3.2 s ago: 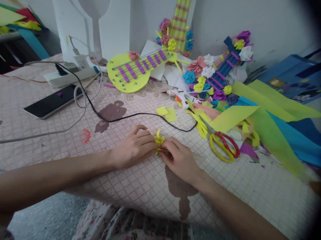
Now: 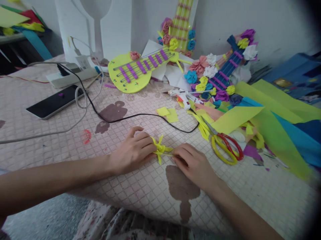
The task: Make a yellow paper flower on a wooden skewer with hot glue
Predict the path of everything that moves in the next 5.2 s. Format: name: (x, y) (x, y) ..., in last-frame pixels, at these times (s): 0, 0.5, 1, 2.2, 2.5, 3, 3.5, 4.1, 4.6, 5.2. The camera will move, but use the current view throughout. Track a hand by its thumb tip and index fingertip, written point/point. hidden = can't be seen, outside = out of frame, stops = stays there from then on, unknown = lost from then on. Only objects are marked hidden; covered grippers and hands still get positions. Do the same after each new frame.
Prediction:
wooden skewer: (172, 155) (198, 141) (203, 137) (216, 168) stops
white hot glue gun: (182, 97) (182, 97) (182, 97) (182, 97) (181, 95) (184, 85) (203, 132) (189, 153) (187, 155) (186, 155)
left hand: (157, 152)/(154, 152) (155, 152)/(155, 153) (155, 151)/(153, 152) (154, 152)/(152, 154) (153, 151)/(151, 153) (153, 150)/(151, 152) (147, 152)/(149, 155) (148, 155)/(149, 158) (148, 157)/(147, 160) (148, 159)/(147, 161)
right hand: (175, 158)/(174, 158) (204, 148)/(203, 148) (207, 144)/(205, 141) (204, 130)/(203, 127) (182, 101)/(187, 103) (184, 91)/(188, 90) (195, 147)/(191, 150) (190, 165)/(193, 164) (188, 168)/(190, 166) (187, 168)/(193, 168)

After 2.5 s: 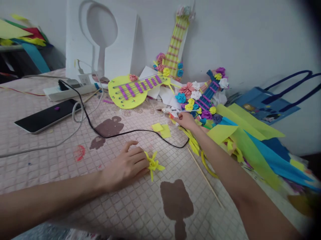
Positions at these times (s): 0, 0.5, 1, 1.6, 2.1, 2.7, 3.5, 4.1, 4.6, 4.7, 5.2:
white hot glue gun: (173, 113) (176, 108) (193, 149) (183, 169) (181, 171) (181, 172) (186, 172) (194, 164) (183, 111) (177, 108) (170, 107)
left hand: (149, 167)/(147, 169) (149, 166)/(146, 168) (143, 169)/(146, 172) (145, 172)/(145, 175) (144, 174)/(143, 177) (144, 176)/(143, 178) (145, 169)/(147, 172) (148, 166)/(146, 166) stops
right hand: (174, 118)/(179, 120) (176, 112)/(179, 111) (187, 162)/(184, 165) (184, 180)/(186, 180) (182, 184)/(183, 181) (181, 183)/(186, 183) (185, 183)/(187, 181) (189, 175)/(188, 171) (180, 118)/(181, 121) (174, 112)/(174, 113) (166, 115)/(168, 113)

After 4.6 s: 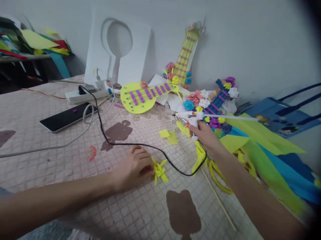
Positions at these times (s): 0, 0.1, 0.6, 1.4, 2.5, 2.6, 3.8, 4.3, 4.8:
wooden skewer: (218, 197) (218, 197) (218, 197) (218, 197) (218, 197) (218, 197) (218, 197) (220, 200) (225, 169)
white hot glue gun: (192, 119) (186, 116) (178, 114) (177, 117) stops
left hand: (154, 171)/(152, 172) (154, 172)/(152, 173) (155, 171)/(152, 173) (155, 170)/(153, 172) (155, 175)/(153, 172) (153, 174)/(154, 173) (157, 150)/(156, 151) (156, 143)/(155, 144) (154, 142)/(153, 144)
right hand: (188, 125)/(189, 129) (182, 119)/(183, 121) (174, 122)/(176, 119) (170, 182)/(159, 172) (169, 183)/(156, 175) (169, 183)/(156, 175) (208, 166)/(210, 171) (210, 174)/(212, 178) (210, 150)/(207, 145)

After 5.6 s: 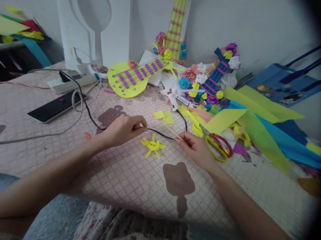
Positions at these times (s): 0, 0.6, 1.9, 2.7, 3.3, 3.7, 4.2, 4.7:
yellow paper flower: (153, 146) (154, 146) (155, 152) (161, 142) (162, 144) (162, 145) (159, 141) (160, 143)
wooden skewer: (180, 138) (173, 141) (169, 146) (175, 141) (175, 141) (175, 142) (176, 139) (174, 143)
left hand: (146, 129)/(145, 129) (143, 144)/(143, 144) (151, 142)/(156, 143) (157, 151)/(146, 146) (151, 139)/(148, 135) (153, 146)/(153, 148) (150, 135)/(152, 137) (154, 137)/(151, 138)
right hand: (178, 140)/(179, 144) (172, 143)/(172, 148) (167, 149)/(166, 151) (171, 142)/(171, 144) (170, 143)/(173, 147) (171, 143)/(175, 148) (173, 142)/(177, 147) (172, 147)/(175, 151)

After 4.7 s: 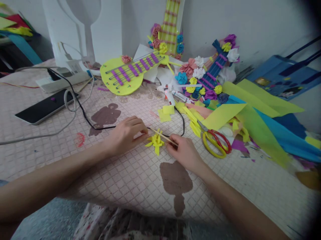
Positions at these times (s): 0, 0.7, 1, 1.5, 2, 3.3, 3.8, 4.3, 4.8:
wooden skewer: (171, 141) (175, 138) (170, 142) (175, 137) (170, 141) (169, 146) (164, 145) (162, 150) (161, 150)
left hand: (150, 136)/(146, 137) (151, 145)/(145, 147) (149, 147)/(145, 148) (147, 138)/(147, 138) (150, 144)/(151, 145) (152, 149)/(155, 151) (152, 152)/(155, 152) stops
right hand: (168, 145)/(172, 149) (169, 140)/(170, 140) (166, 144)/(167, 146) (171, 139)/(173, 143) (166, 144)/(168, 146) (166, 148)/(168, 152) (167, 147)/(165, 147) (165, 152)/(164, 152) (164, 152)/(163, 152)

